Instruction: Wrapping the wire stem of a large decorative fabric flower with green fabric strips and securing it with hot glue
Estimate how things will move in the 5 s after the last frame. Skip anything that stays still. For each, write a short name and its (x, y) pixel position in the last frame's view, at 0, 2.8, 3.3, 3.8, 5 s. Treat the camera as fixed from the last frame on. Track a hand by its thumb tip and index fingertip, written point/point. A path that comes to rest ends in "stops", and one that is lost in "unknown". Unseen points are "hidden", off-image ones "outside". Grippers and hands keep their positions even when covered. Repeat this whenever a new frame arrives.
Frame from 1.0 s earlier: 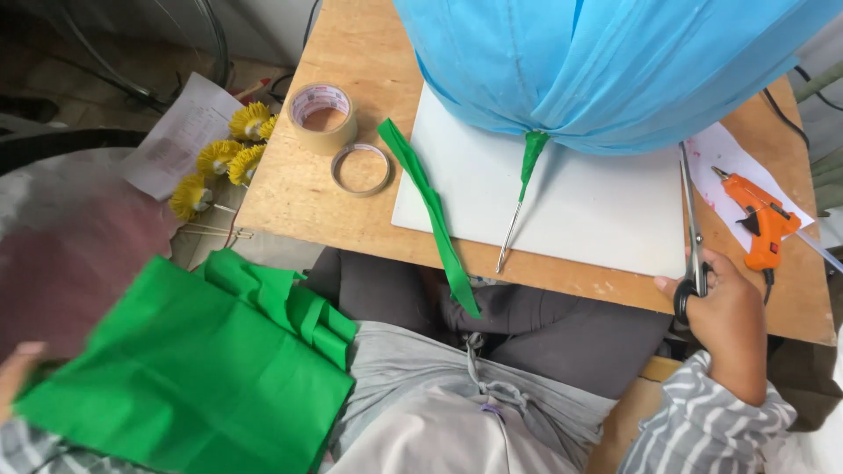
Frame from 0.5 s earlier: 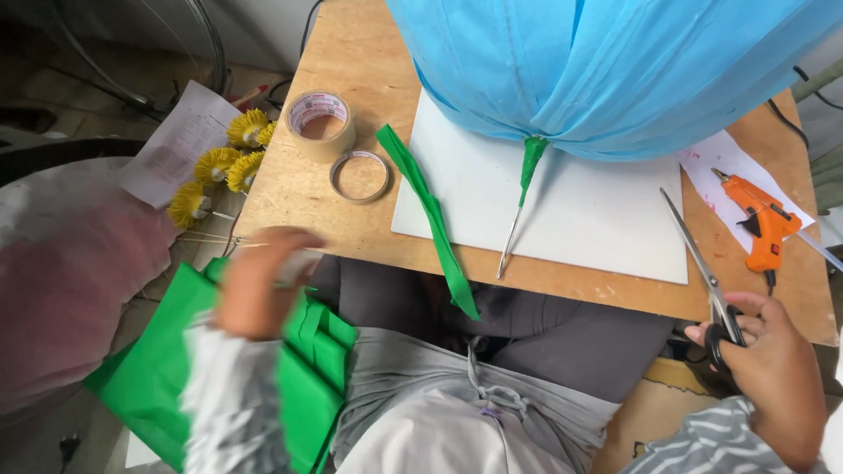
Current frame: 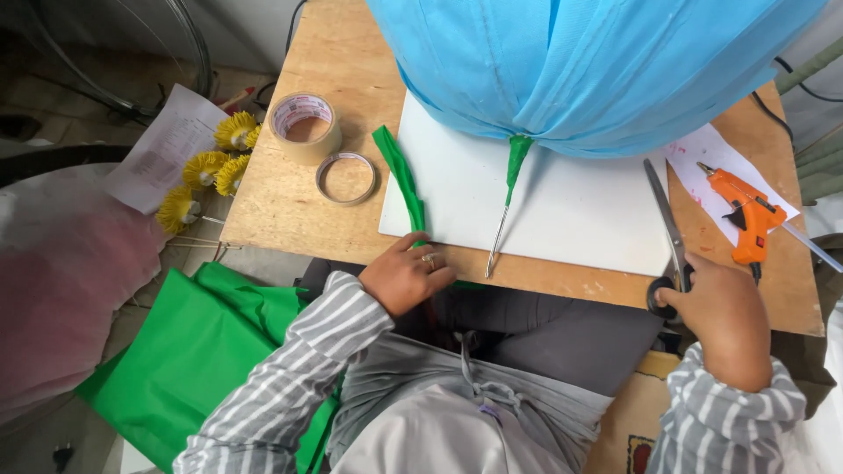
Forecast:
long green fabric strip: (416, 211) (604, 349) (514, 362) (586, 400) (536, 354)
left hand: (447, 271)/(449, 274) (402, 317)/(393, 337) (214, 268)/(223, 258) (427, 337)/(441, 331) (483, 203)/(481, 189)
right hand: (664, 297)/(671, 281) outside unknown

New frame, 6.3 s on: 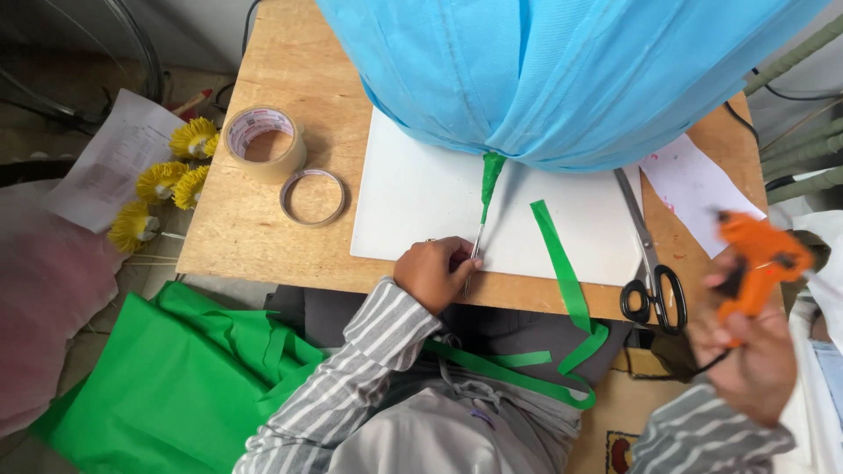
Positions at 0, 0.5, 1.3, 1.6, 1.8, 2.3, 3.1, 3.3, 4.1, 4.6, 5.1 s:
long green fabric strip: (580, 316) (580, 316) (580, 316) (580, 316) (580, 316) (580, 316) (580, 316) (580, 316) (555, 290) (556, 300) (564, 347)
orange hot glue gun: (761, 254) (564, 258) (556, 247) (552, 250) (554, 246) (551, 252) (734, 199) (721, 195) (713, 199) stops
left hand: (478, 260)/(469, 259) (479, 263)/(471, 260) (472, 265)/(469, 261) (472, 265)/(469, 261) (472, 265)/(469, 261) (472, 265)/(469, 261) (480, 261)/(472, 259) (481, 262)/(472, 260) (478, 259)/(471, 256) (485, 246)/(479, 247) (490, 242)/(502, 240)
right hand: (731, 316)/(720, 267) (578, 279)/(551, 269) (562, 264)/(540, 266) (559, 267)/(538, 270) (559, 265)/(539, 266) (559, 269)/(540, 274) (738, 209)/(728, 214) (719, 216)/(724, 242) (536, 225)/(545, 220) (547, 220)/(556, 200) (503, 214)/(508, 203)

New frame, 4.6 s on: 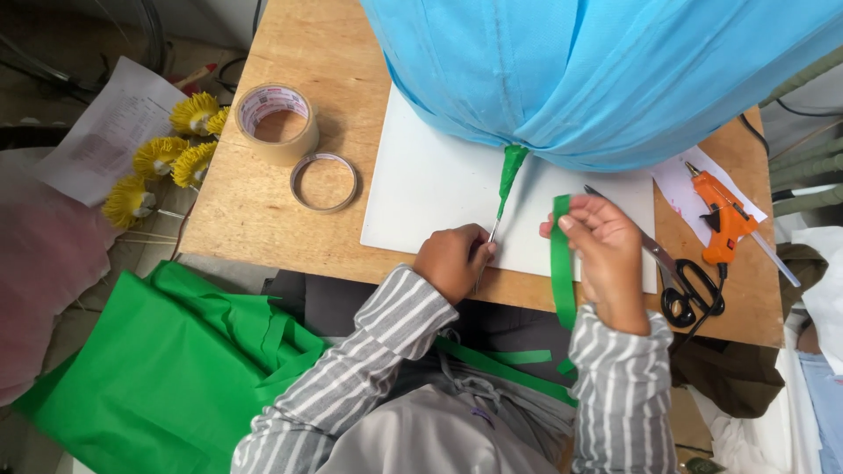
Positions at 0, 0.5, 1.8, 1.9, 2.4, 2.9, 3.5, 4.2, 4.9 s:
long green fabric strip: (565, 303) (572, 350) (552, 272) (551, 270) (550, 270) (550, 270) (548, 269) (530, 276) (509, 308)
left hand: (493, 245)/(486, 246) (498, 241)/(511, 239) (498, 222)/(508, 239) (496, 222)/(507, 239) (495, 230)/(505, 239) (498, 245)/(487, 223) (494, 240)/(499, 210) (497, 242)/(482, 226) (492, 218)/(494, 213)
right hand: (559, 222)/(569, 202) (516, 213)/(520, 203) (508, 210)/(530, 198) (511, 209)/(530, 198) (508, 210)/(533, 195) (517, 203)/(543, 192) (508, 213)/(522, 206) (518, 215)/(500, 205) (498, 245)/(514, 205)

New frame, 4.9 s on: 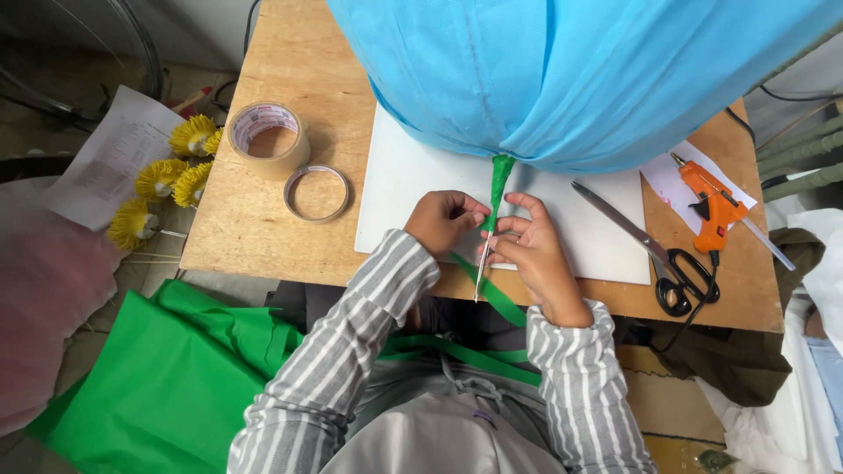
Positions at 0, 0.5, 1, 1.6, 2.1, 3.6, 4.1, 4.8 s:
long green fabric strip: (503, 305) (498, 313) (479, 289) (489, 317) (558, 244) (521, 275) (516, 272) (505, 275)
large blue fabric flower with wire stem: (553, 82) (546, 75) (565, 58) (580, 37) (529, 46) (608, 31) (627, 33) (573, 51)
left hand: (483, 219)/(485, 214) (496, 214)/(496, 216) (510, 205)/(502, 204) (530, 203)/(519, 199) (605, 304)/(623, 303) (538, 198)/(533, 210) (543, 200)/(538, 197) (557, 203)/(548, 175)
right hand: (490, 244)/(503, 205) (510, 237)/(485, 238) (508, 219)/(503, 228) (521, 194)/(502, 209) (509, 201)/(477, 208) (543, 216)/(522, 228) (533, 218)/(516, 232) (520, 233)/(503, 246)

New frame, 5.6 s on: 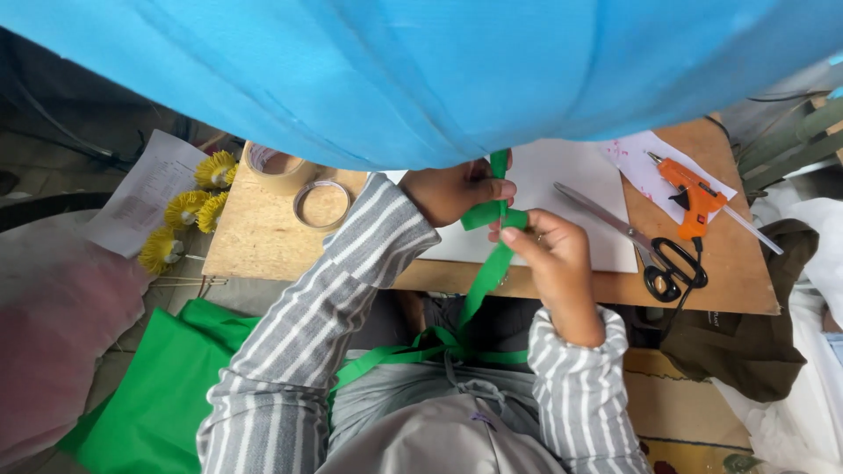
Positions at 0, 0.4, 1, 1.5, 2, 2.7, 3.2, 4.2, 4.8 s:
long green fabric strip: (489, 276) (511, 265) (470, 287) (495, 304) (535, 307) (526, 305) (518, 303) (481, 313) (707, 306)
large blue fabric flower with wire stem: (448, 72) (375, 70) (372, 76) (395, 75) (425, 86) (431, 87) (330, 111) (388, 99) (301, 98)
left hand: (521, 189)/(500, 193) (533, 187)/(522, 162) (530, 168)/(519, 151) (507, 172)/(499, 160) (482, 177)/(478, 174) (505, 200)/(500, 188) (481, 147)/(497, 179) (487, 160)/(495, 172) (445, 129)/(460, 147)
right hand: (506, 232)/(504, 220) (527, 258)/(518, 232) (478, 264)/(494, 230) (507, 245)/(490, 262) (579, 221)/(572, 229) (511, 228)/(514, 234) (509, 221)/(503, 234) (488, 282)/(488, 295) (833, 351)/outside

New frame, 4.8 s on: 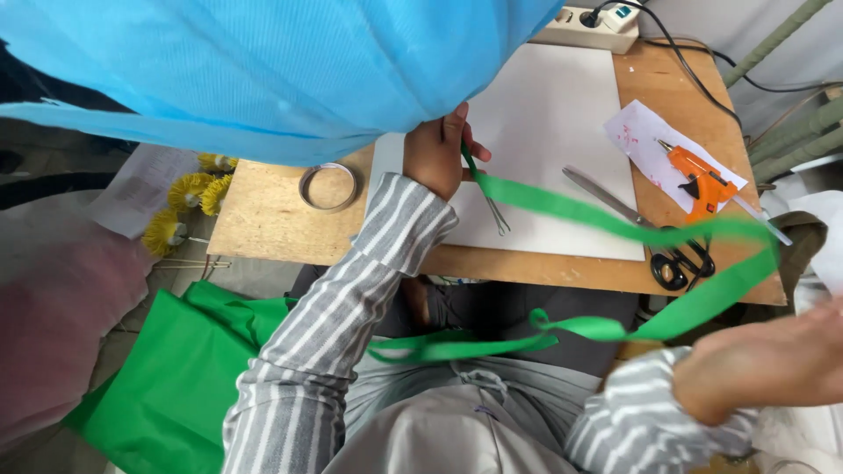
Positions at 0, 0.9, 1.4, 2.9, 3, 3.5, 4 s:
long green fabric strip: (718, 287) (517, 299) (497, 329) (530, 276) (533, 276) (519, 305) (510, 331)
large blue fabric flower with wire stem: (310, 72) (398, 74) (431, 70) (463, 67) (464, 65) (444, 70) (480, 65)
left hand: (456, 108)/(470, 127) (471, 112)/(494, 146) (518, 147)/(518, 150) (523, 154)/(510, 163) (524, 154)/(515, 166) (536, 156)/(531, 158) (557, 158)/(551, 156)
right hand: outside (500, 215)/(496, 214) (514, 247)/(512, 244) (497, 219)/(506, 213) (503, 216)/(514, 221) (521, 229)/(517, 238) (532, 241)/(540, 250)

